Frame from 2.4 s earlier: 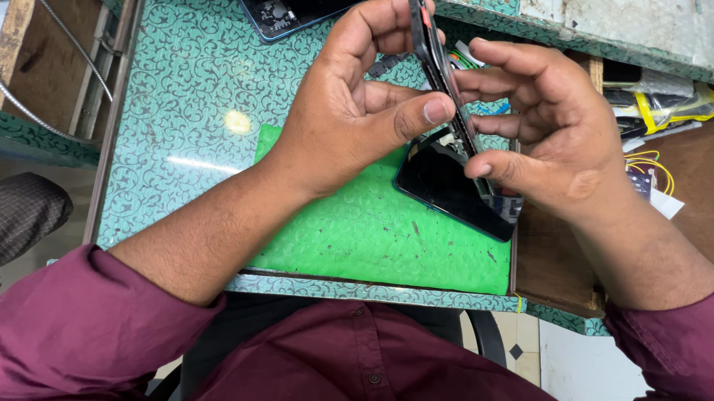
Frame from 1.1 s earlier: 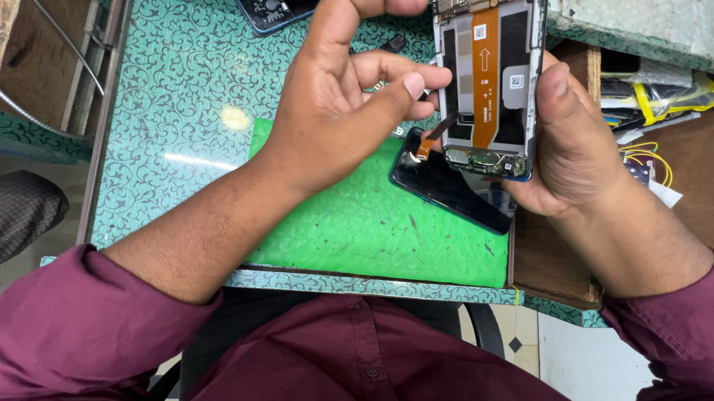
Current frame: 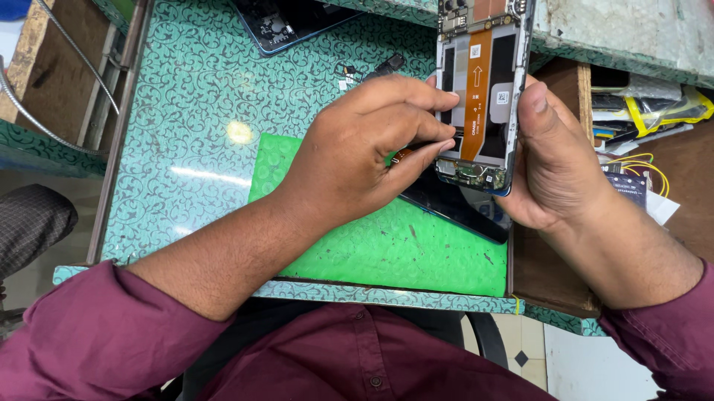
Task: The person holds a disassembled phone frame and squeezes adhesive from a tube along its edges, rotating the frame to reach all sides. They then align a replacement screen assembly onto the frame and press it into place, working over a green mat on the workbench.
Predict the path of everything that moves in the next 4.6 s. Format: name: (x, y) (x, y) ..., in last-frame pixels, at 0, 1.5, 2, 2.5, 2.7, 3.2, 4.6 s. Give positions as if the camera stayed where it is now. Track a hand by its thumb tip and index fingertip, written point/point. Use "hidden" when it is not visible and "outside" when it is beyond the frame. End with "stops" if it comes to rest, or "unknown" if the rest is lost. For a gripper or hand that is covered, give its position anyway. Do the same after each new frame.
phone frame with replacement screen: (480, 80) (439, 105) (440, 101) (438, 98) (440, 99) (438, 101) (492, 94)
left hand: (443, 151)/(437, 138) (440, 116)/(411, 31) (440, 115)/(414, 38) (437, 113)/(409, 36) (438, 109)/(410, 34) (439, 121)/(414, 36) (418, 104)/(404, 1)
right hand: (543, 89)/(466, 74) (460, 165)/(462, 85) (460, 161)/(466, 81) (459, 160)/(464, 80) (456, 162)/(463, 80) (451, 165)/(459, 75) (544, 100)/(487, 75)

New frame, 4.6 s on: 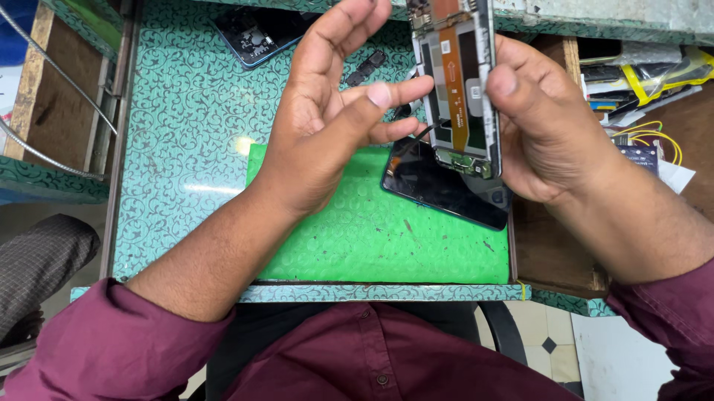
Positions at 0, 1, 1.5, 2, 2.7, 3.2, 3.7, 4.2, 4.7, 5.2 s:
phone frame with replacement screen: (455, 76) (453, 75) (451, 71) (455, 68) (467, 67) (414, 118) (419, 112) stops
left hand: (379, 94)/outside (432, 144)/(428, 125) (421, 145)/(416, 134) (422, 146)/(418, 133) (394, 143)/(437, 102) (380, 87)/(371, 5) (406, 95)/(386, 23) (403, 93)/(387, 37) (414, 114)/(384, 28) (419, 121)/(386, 26)
right hand: (501, 75)/(452, 58) (516, 68)/(445, 82) (512, 64)/(439, 65) (514, 59)/(449, 53) (515, 69)/(460, 56) (432, 161)/(421, 77) (439, 159)/(432, 71) (436, 164)/(427, 75) (434, 178)/(428, 86) (437, 180)/(427, 95)

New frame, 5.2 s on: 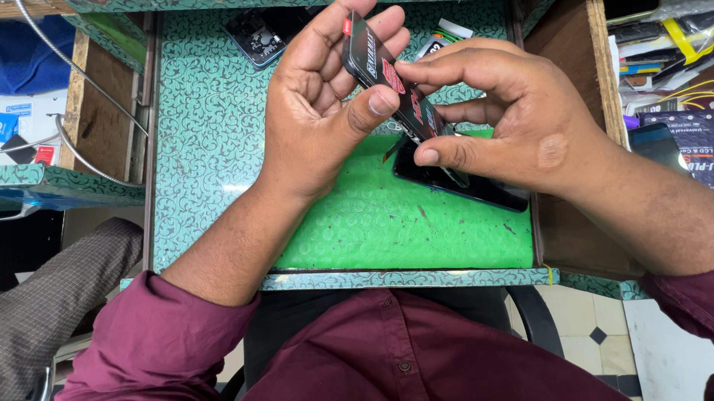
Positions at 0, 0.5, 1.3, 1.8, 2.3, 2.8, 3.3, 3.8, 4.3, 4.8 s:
phone frame with replacement screen: (402, 95) (401, 93) (405, 101) (430, 89) (439, 80) (429, 55) (428, 60) (428, 58) (427, 63) (422, 62)
left hand: (389, 101)/(359, 8) (392, 95)/(364, 14) (398, 100)/(369, 16) (410, 121)/outside (391, 79)/(395, 23) (367, 60)/(369, 14) (368, 59)/(367, 21) (367, 61)/(372, 25) (364, 67)/(367, 30) (367, 69)/(366, 16)
right hand: (425, 160)/(406, 73) (419, 174)/(413, 86) (414, 179)/(395, 86) (422, 156)/(397, 65) (435, 144)/(411, 30) (506, 52)/outside (496, 62)/(492, 35) (498, 60)/(498, 30) (499, 62)/(500, 28) (486, 57)/(471, 6)

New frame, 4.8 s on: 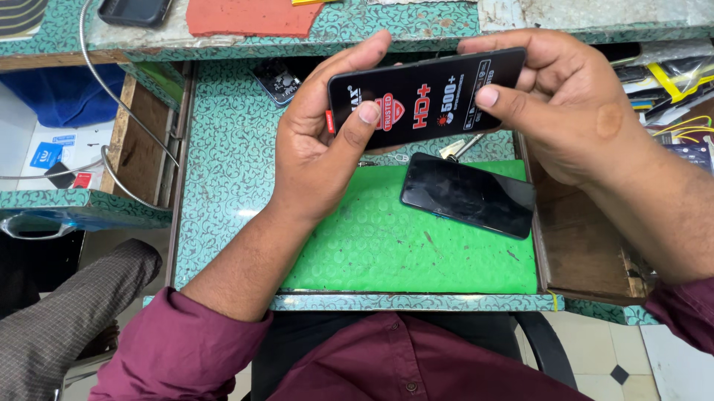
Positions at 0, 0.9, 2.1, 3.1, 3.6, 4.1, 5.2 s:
phone frame with replacement screen: (424, 100) (424, 98) (413, 102) (371, 99) (420, 154) (433, 113) (418, 116)
left hand: (374, 107)/(374, 63) (373, 100)/(378, 71) (348, 95)/(331, 29) (316, 83)/(395, 84) (363, 103)/(449, 152) (355, 88)/(368, 78) (400, 125)/(390, 115)
right hand: (482, 95)/(468, 53) (486, 93)/(486, 60) (479, 127)/(485, 114) (446, 196)/(427, 173) (466, 126)/(453, 80) (478, 103)/(481, 66) (454, 121)/(461, 70)

